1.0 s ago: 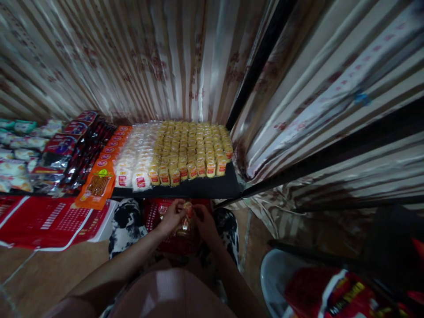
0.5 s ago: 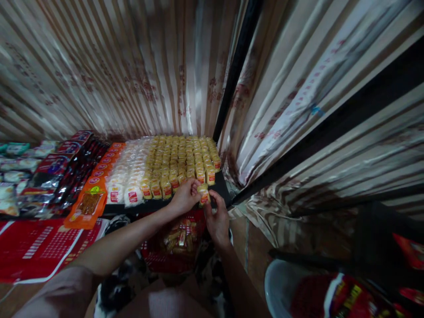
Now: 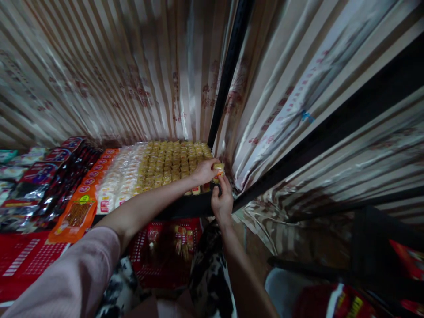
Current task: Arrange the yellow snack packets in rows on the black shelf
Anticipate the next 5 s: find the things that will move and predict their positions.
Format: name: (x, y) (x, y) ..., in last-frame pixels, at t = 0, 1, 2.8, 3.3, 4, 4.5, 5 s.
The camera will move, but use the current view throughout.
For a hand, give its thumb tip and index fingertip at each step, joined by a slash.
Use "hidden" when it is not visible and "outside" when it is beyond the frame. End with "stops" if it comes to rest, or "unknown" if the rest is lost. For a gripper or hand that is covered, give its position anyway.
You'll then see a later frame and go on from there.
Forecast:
yellow snack packet: hidden hidden (168, 239) (168, 237) (167, 233) (177, 218) (196, 203)
left hand: (216, 171)/(220, 165) (214, 171)/(215, 167) (169, 228)/(169, 230) unknown

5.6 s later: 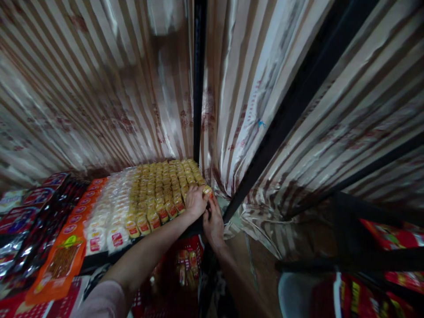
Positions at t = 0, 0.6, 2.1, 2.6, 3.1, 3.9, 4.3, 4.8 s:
yellow snack packet: hidden hidden hidden hidden (167, 261) (194, 222) (207, 203) (208, 195)

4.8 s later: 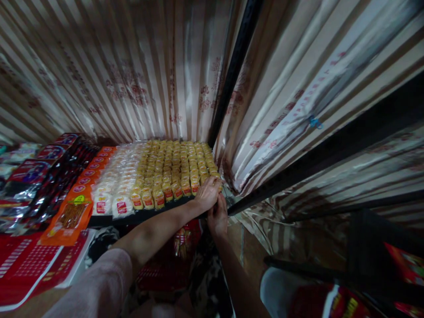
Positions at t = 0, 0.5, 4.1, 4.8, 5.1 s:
yellow snack packet: hidden hidden (165, 232) (192, 217) (203, 196)
left hand: (218, 189)/(222, 181) (212, 200)/(218, 191) (163, 236)/(164, 237) (189, 226)/(191, 217) (200, 201)/(200, 192)
right hand: (213, 204)/(216, 193) (213, 204)/(217, 194) (168, 234)/(167, 232) (195, 230)/(196, 218) (205, 212)/(210, 200)

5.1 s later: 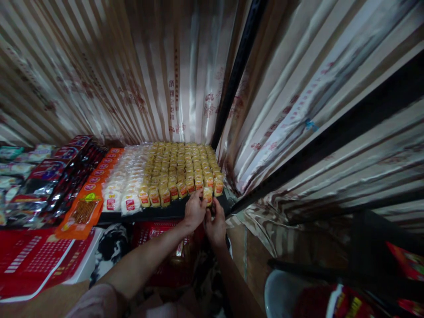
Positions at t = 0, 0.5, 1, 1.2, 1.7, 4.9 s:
yellow snack packet: (207, 195) (211, 188) stops
right hand: (209, 209)/(213, 198) (215, 201)/(220, 189) (216, 200)/(220, 188) (217, 199)/(220, 187) (219, 184)/(226, 176) unknown

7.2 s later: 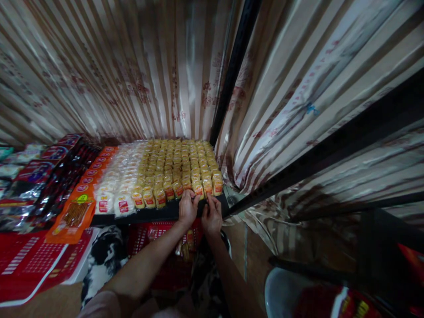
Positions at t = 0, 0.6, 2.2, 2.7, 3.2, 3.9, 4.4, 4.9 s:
yellow snack packet: hidden hidden hidden (172, 242) (176, 232) (178, 224) (187, 194) (190, 189)

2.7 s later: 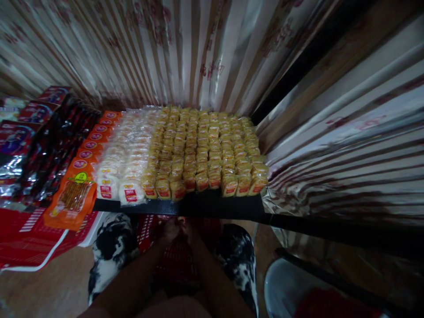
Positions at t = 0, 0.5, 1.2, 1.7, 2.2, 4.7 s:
yellow snack packet: (181, 221) (185, 214) (191, 211) (203, 180) (207, 174) (217, 182)
right hand: (183, 212)/(180, 216) (192, 226)/(191, 220) (201, 251)/(202, 232) (218, 215)/(221, 201) (221, 212)/(218, 195) unknown

